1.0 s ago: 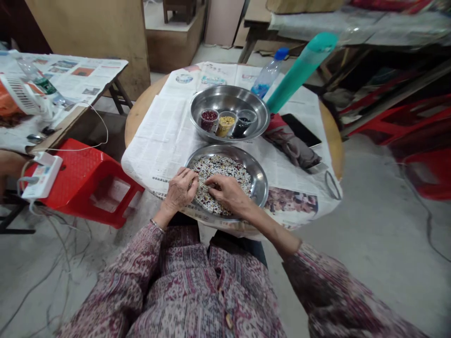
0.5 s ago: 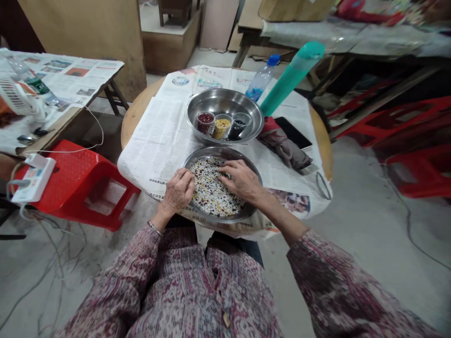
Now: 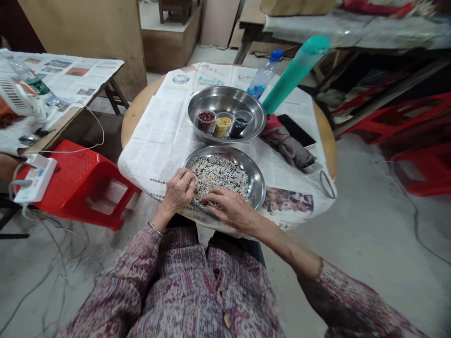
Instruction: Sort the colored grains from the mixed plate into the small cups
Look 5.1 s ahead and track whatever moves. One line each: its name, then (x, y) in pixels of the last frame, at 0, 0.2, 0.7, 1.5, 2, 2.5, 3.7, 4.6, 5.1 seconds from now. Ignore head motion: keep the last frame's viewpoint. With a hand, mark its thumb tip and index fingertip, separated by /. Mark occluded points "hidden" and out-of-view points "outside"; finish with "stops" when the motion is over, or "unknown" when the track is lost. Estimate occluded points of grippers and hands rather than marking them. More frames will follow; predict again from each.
left hand: (193, 179)/(196, 183) (193, 179)/(196, 184) (192, 177)/(196, 176) (185, 169)/(187, 166) (185, 167)/(192, 167) stops
right hand: (206, 207)/(200, 205) (219, 202)/(213, 206) (194, 190)/(191, 190) (210, 184)/(202, 183) (217, 191)/(209, 192) (232, 173)/(226, 171) (198, 202)/(193, 202) (208, 181)/(202, 179) (215, 183)/(207, 183)

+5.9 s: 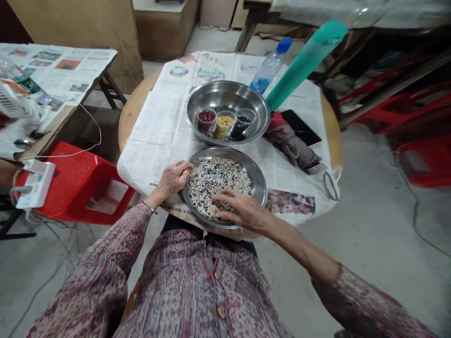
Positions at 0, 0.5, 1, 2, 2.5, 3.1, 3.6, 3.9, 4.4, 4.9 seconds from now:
left hand: (186, 170)/(193, 171) (185, 170)/(194, 170) (185, 170)/(194, 171) (187, 171)/(194, 171) (190, 174)/(196, 173) (188, 175)/(195, 173) (186, 172)/(194, 171) (186, 171)/(193, 170) (186, 171)/(194, 170) (201, 202)/(200, 185)
right hand: (219, 211)/(210, 203) (206, 185)/(200, 183) (231, 171)/(225, 166) (214, 179)/(212, 173) (198, 187)/(195, 187) (197, 187)/(193, 185) (201, 196)/(199, 199) (211, 205)/(208, 209) (213, 209)/(207, 203) (236, 194)/(232, 192)

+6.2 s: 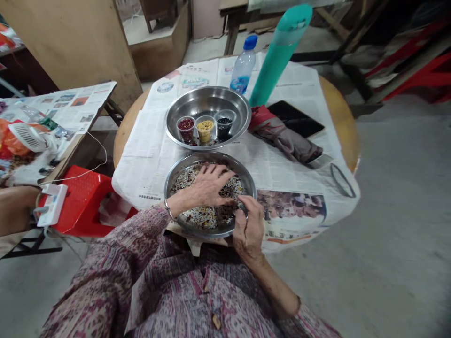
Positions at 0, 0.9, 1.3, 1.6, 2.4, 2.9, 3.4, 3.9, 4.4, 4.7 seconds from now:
left hand: (234, 199)/(234, 174) (216, 194)/(221, 192) (206, 222)/(213, 225) (196, 184)/(196, 184) (217, 182)/(225, 180) (228, 218)/(234, 203) (182, 193)/(186, 196) (177, 196)/(183, 198) (177, 197)/(180, 199) (177, 198)/(180, 204)
right hand: (240, 212)/(238, 197) (238, 212)/(235, 198) (237, 213)/(234, 198) (237, 212)/(233, 199) (239, 213)/(236, 198) (239, 213)/(237, 198) (237, 212)/(234, 199) (219, 192)/(219, 189) (185, 205)/(183, 206) (203, 195)/(205, 198)

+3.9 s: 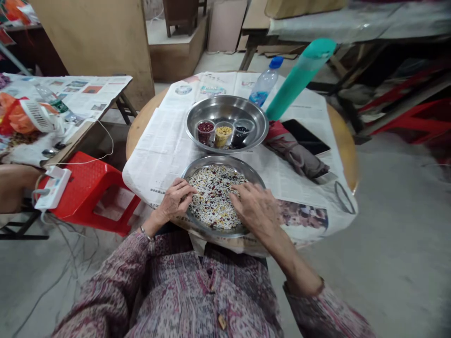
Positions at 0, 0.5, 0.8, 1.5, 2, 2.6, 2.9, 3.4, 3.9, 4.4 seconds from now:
pinch of dark grains: hidden hidden (216, 195) (242, 131) (242, 127) hidden hidden hidden hidden hidden
left hand: (191, 193)/(197, 196) (192, 193)/(194, 196) (192, 194)/(193, 200) (190, 196)/(192, 203) (191, 195)/(192, 201) (191, 195)/(193, 199) (190, 194)/(193, 193) stops
right hand: (232, 193)/(232, 191) (197, 203)/(194, 204) (216, 195)/(217, 198) (239, 115)/(245, 131) (243, 125)/(243, 128) (206, 193)/(209, 196) (195, 184)/(194, 178) (218, 182)/(218, 173) (224, 219)/(219, 224) (199, 194)/(197, 190)

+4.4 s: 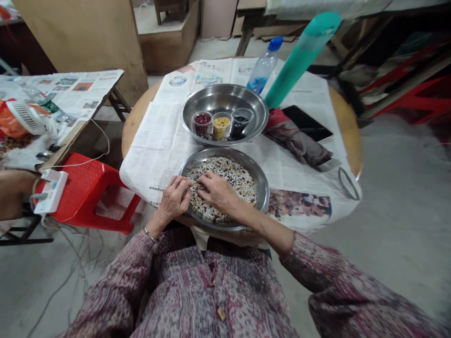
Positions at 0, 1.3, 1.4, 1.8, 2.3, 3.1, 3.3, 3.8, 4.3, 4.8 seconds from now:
right hand: (199, 190)/(197, 186) (214, 183)/(202, 180) (212, 175)/(204, 170) (219, 199)/(212, 198) (213, 183)/(206, 186) (224, 189)/(225, 180) (215, 190)/(208, 190) (219, 190)/(209, 190) (201, 192)/(193, 192) (224, 181)/(223, 179)

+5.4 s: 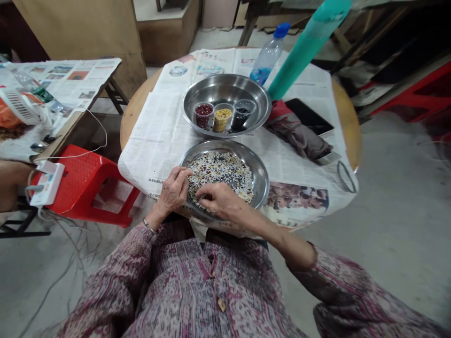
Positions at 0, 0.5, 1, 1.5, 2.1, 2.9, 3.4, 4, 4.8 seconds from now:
left hand: (187, 179)/(194, 176) (186, 179)/(195, 176) (187, 178)/(194, 176) (205, 203)/(206, 174) (211, 169)/(211, 155) (224, 174)/(223, 154) (226, 190)/(231, 192) (244, 195)/(248, 182) (203, 199)/(208, 186)
right hand: (203, 200)/(196, 202) (222, 171)/(221, 165) (192, 189)/(187, 190) (222, 198)/(222, 184) (225, 170)/(227, 159) (237, 187)/(230, 180) (249, 186)/(239, 176) (259, 188)/(253, 184) (239, 187)/(236, 186)

